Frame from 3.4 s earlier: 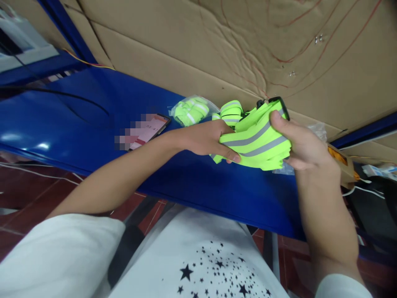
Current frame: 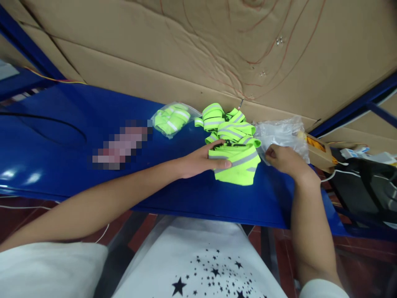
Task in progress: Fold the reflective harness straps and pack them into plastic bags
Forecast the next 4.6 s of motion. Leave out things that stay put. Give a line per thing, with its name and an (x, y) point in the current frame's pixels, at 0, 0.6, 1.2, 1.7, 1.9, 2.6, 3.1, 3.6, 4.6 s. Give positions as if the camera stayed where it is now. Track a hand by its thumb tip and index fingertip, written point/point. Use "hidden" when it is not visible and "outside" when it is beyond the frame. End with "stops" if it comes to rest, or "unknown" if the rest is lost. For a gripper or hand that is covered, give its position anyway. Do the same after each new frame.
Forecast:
folded neon yellow reflective harness: (236, 163) (236, 156) (231, 152) (227, 144) (226, 143) (223, 144) (225, 154) (223, 161) (228, 165)
clear plastic zip bag: (274, 139) (241, 126) (247, 122) (239, 109) (238, 112) (236, 124) (237, 126) (241, 129) (224, 131)
left hand: (233, 166)/(231, 146) (235, 157)/(234, 140) (236, 151)/(231, 141) (231, 144)/(219, 136) (230, 143)/(212, 135) (229, 142)/(220, 132) (229, 156)/(225, 135) (227, 169)/(227, 144) (234, 175)/(229, 152)
right hand: (263, 156)/(268, 156) (255, 148)/(252, 144) (254, 148)/(251, 143) (252, 144)/(251, 139) (249, 146)/(245, 140) (246, 148)/(242, 146) (249, 147)/(245, 143) (243, 150)/(237, 148) (224, 163)/(232, 153)

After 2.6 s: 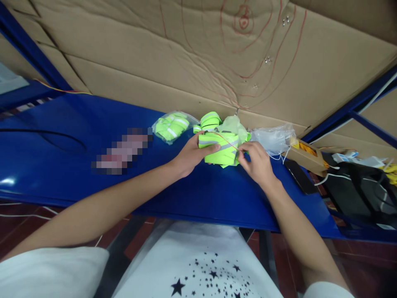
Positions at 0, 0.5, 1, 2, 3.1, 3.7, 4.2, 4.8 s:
folded neon yellow reflective harness: (220, 149) (222, 158) (220, 165) (225, 169) (229, 170) (226, 162) (234, 156) (241, 156)
clear plastic zip bag: (231, 131) (233, 132) (235, 135) (220, 137) (226, 132) (220, 132) (212, 125) (186, 122)
left hand: (225, 147)/(217, 138) (225, 160)/(222, 141) (223, 172)/(224, 149) (230, 179)/(226, 157) (233, 194)/(234, 149) (235, 174)/(224, 145) (226, 175)/(235, 136) (217, 157)/(233, 148)
right hand: (242, 153)/(237, 150) (243, 152)/(240, 148) (238, 155)/(232, 153) (221, 166)/(228, 158) (234, 152)/(242, 152) (243, 148)/(237, 147) (212, 178)/(234, 135) (240, 157)/(234, 142)

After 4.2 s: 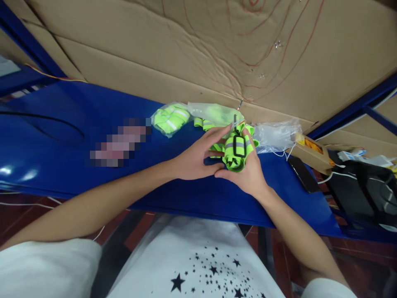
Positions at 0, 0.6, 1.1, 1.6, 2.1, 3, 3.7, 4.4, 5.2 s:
folded neon yellow reflective harness: (236, 151) (244, 151) (241, 149) (233, 165) (232, 164) (228, 162) (233, 154) (227, 159) (227, 156)
clear plastic zip bag: (214, 117) (185, 113) (200, 137) (194, 147) (193, 151) (189, 158) (188, 158) (185, 158) (197, 177)
left hand: (227, 171)/(238, 130) (218, 152)/(236, 143) (219, 163)/(232, 131) (218, 171)/(235, 145) (219, 177)/(234, 140) (222, 176)/(234, 142) (225, 177)/(238, 140) (226, 176)/(231, 132) (227, 174)/(227, 117)
right hand: (212, 174)/(237, 128) (243, 153)/(236, 137) (243, 146)/(236, 136) (232, 163)/(227, 151) (232, 156)/(233, 143) (229, 152)/(233, 139) (224, 161)/(234, 136) (224, 160)/(225, 148) (228, 155)/(231, 141)

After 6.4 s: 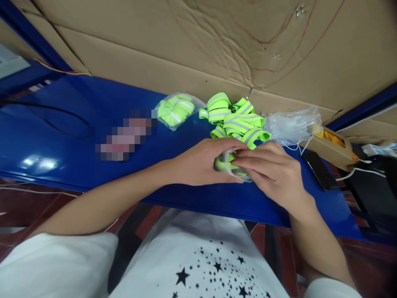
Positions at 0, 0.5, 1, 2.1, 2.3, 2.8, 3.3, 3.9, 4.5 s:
folded neon yellow reflective harness: (231, 166) (221, 166) (216, 164) (210, 176) (208, 171) (204, 165) (206, 171) (205, 183) (205, 181)
clear plastic zip bag: (228, 166) (222, 159) (219, 156) (211, 171) (210, 167) (207, 160) (208, 164) (208, 178) (208, 176)
left hand: (242, 182)/(250, 151) (240, 151)/(238, 144) (240, 139)/(229, 142) (220, 146)/(222, 136) (221, 138)/(223, 140) (211, 116)/(215, 130) (216, 122)/(222, 135) (228, 138)/(225, 154) (231, 151)/(227, 152)
right hand: (243, 167)/(233, 167) (239, 169)/(234, 149) (238, 161)/(237, 137) (242, 152)/(245, 164) (240, 151)/(244, 152) (240, 149)/(241, 158) (241, 157)/(236, 148) (233, 162)/(232, 163) (236, 155)/(232, 160)

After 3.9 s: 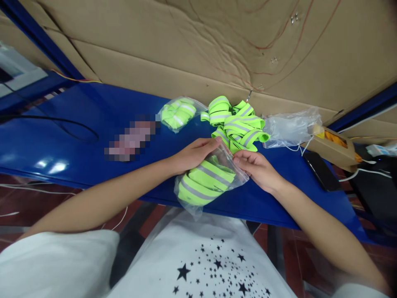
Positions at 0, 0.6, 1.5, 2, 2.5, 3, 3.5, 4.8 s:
folded neon yellow reflective harness: (205, 182) (206, 180) (203, 172) (207, 177) (208, 180) (209, 182) (212, 182) (212, 191)
clear plastic zip bag: (208, 177) (208, 176) (205, 167) (208, 171) (210, 173) (209, 176) (213, 177) (213, 189)
left hand: (227, 138)/(224, 154) (230, 150)/(227, 152) (222, 136)/(219, 143) (226, 138)/(222, 148) (228, 141)/(224, 151) (229, 144)/(224, 153) (224, 141)/(222, 152) (228, 161)/(230, 161)
right hand: (232, 161)/(232, 162) (235, 155)/(232, 160) (237, 159)/(240, 161) (237, 164)/(242, 165) (237, 162)/(241, 164) (234, 161)/(238, 162) (234, 158)/(241, 163) (232, 165)/(234, 165)

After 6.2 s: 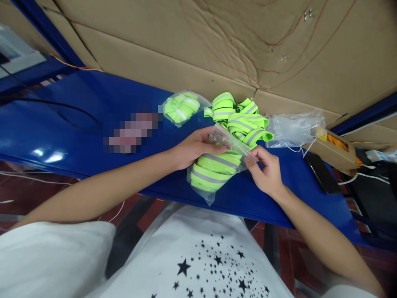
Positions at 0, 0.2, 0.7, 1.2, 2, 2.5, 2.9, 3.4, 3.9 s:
folded neon yellow reflective harness: (214, 171) (214, 171) (214, 171) (215, 176) (214, 182) (212, 186) stops
clear plastic zip bag: (216, 165) (216, 165) (216, 165) (216, 169) (216, 176) (214, 180) (213, 181) stops
left hand: (230, 153)/(230, 139) (231, 153)/(230, 140) (230, 155)/(230, 141) (234, 160)/(233, 145) (236, 164)/(235, 152) (235, 169)/(236, 157) (233, 167)/(236, 157) (233, 169)/(236, 160) (234, 156)/(234, 159)
right hand: (246, 157)/(251, 166) (247, 162)/(256, 172) (248, 163)/(258, 177) (247, 163)/(251, 173) (243, 163)/(253, 172) (241, 163)/(248, 172) (241, 166)/(248, 174) (238, 167)/(246, 172) (238, 168)/(245, 174)

